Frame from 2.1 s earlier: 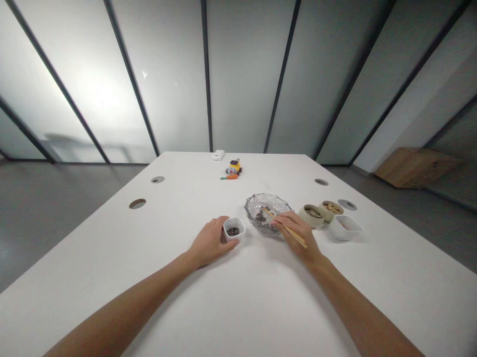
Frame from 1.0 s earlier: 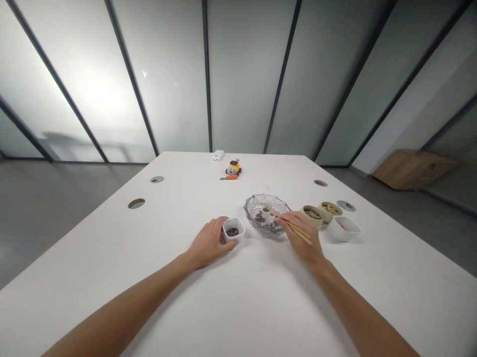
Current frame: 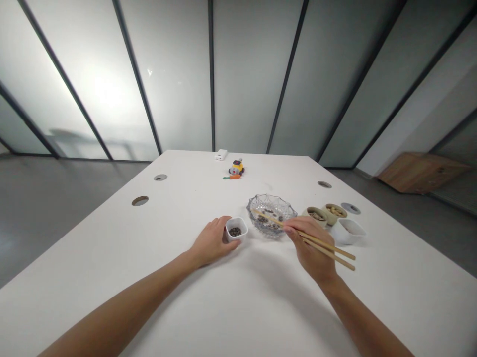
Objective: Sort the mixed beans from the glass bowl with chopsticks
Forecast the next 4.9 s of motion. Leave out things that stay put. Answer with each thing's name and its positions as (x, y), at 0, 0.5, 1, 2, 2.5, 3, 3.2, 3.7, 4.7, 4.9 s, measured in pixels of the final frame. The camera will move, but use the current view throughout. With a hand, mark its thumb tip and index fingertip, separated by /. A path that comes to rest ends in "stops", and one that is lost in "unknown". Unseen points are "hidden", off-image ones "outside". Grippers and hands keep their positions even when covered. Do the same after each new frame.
pair of wooden chopsticks: (300, 234) (289, 226) (297, 225) (299, 222) (298, 223) (294, 223) (292, 225) (288, 227) (304, 222) (299, 225)
right hand: (286, 226)/(282, 229) (281, 225)/(279, 226) (290, 221)/(288, 223) (293, 217)/(291, 221) (292, 218)/(290, 221) (286, 221)/(284, 223) (283, 223)/(281, 224) (280, 225)/(277, 226) (295, 218)/(293, 221) (290, 223)/(288, 225)

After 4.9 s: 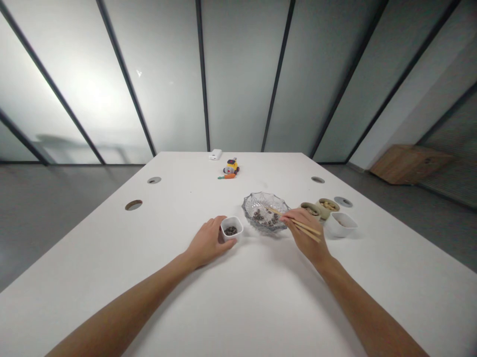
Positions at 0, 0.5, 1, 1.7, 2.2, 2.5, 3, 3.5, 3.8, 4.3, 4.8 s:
pair of wooden chopsticks: (292, 221) (285, 224) (295, 228) (281, 226) (281, 228) (282, 226) (295, 228) (296, 219) (295, 220) (301, 217) (283, 235)
right hand: (283, 220)/(282, 222) (277, 225)/(275, 225) (285, 221)/(280, 224) (273, 226)/(271, 228) (273, 227)/(269, 227) (275, 224)/(272, 225) (286, 224)/(282, 227) (289, 217)/(289, 221) (288, 217)/(288, 223) (294, 213)/(292, 217) (273, 229)/(271, 234)

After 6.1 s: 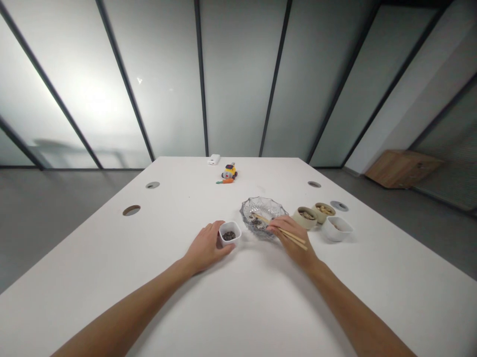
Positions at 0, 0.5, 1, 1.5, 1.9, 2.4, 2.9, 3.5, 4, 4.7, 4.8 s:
pair of wooden chopsticks: (278, 229) (276, 230) (278, 229) (276, 231) (276, 233) (291, 229) (280, 228) (287, 222) (281, 234) stops
right hand: (272, 229)/(269, 231) (268, 230)/(266, 231) (270, 230)/(267, 231) (267, 232)/(264, 232) (268, 231)/(264, 233) (283, 221)/(278, 227) (272, 225)/(271, 230) (280, 219)/(275, 223) (273, 232)/(271, 233) (269, 236)/(265, 237) (273, 232)/(269, 233)

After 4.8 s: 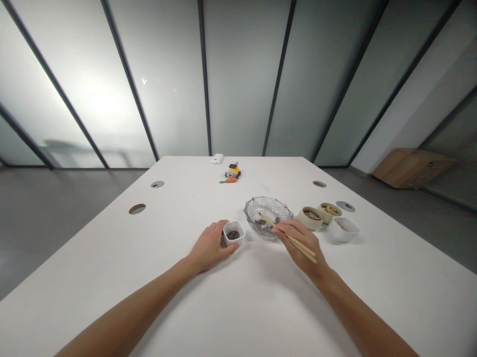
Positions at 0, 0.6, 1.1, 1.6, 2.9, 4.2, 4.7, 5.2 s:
pair of wooden chopsticks: (285, 235) (299, 232) (291, 232) (289, 234) (285, 235) (276, 237) (276, 236) (278, 233)
right hand: (278, 232)/(274, 233) (288, 227)/(286, 232) (282, 231)/(281, 234) (279, 232)/(277, 234) (276, 234)/(273, 236) (268, 235)/(265, 237) (268, 234)/(265, 235) (271, 231)/(268, 234)

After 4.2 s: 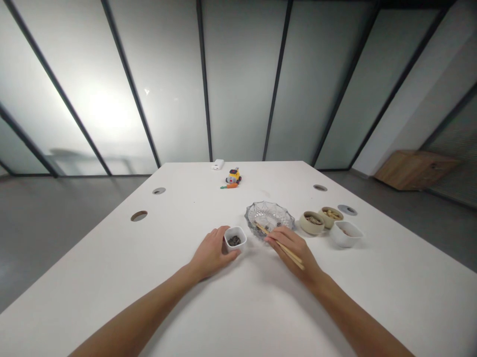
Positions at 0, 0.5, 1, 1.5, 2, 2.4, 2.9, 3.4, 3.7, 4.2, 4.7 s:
pair of wooden chopsticks: (277, 243) (277, 242) (279, 239) (278, 241) (280, 238) (284, 237) (286, 240) (295, 236) stops
right hand: (269, 241)/(266, 243) (269, 240)/(266, 241) (272, 237)/(269, 240) (270, 239)/(268, 243) (272, 237)/(269, 238) (275, 235)/(273, 237) (277, 236)/(275, 240) (286, 231)/(285, 237) (285, 234)/(282, 237) (281, 235)/(279, 239) (284, 229)/(280, 236)

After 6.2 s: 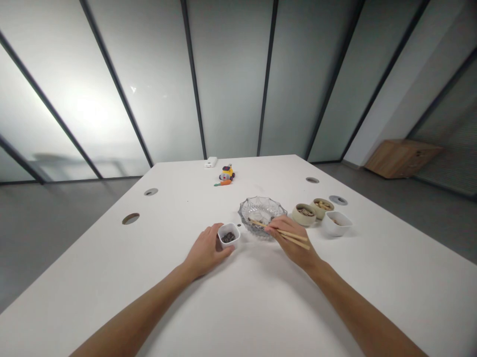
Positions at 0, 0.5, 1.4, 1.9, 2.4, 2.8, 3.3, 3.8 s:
pair of wooden chopsticks: (277, 231) (272, 248) (251, 260) (251, 265) (253, 265) (253, 266) (254, 262) (254, 261)
small white square cup with dark beans: (229, 235) (218, 227) (218, 227) (219, 228) stops
left hand: (232, 246)/(226, 232) (224, 235)/(216, 222) (224, 235)/(217, 223) (225, 236)/(219, 224) stops
right hand: (269, 229)/(266, 233) (262, 244)/(260, 244) (245, 261)/(245, 263) (242, 266)/(244, 267) (244, 265)/(245, 268) (242, 270)/(247, 270) (242, 266)/(248, 266) (243, 263)/(249, 266)

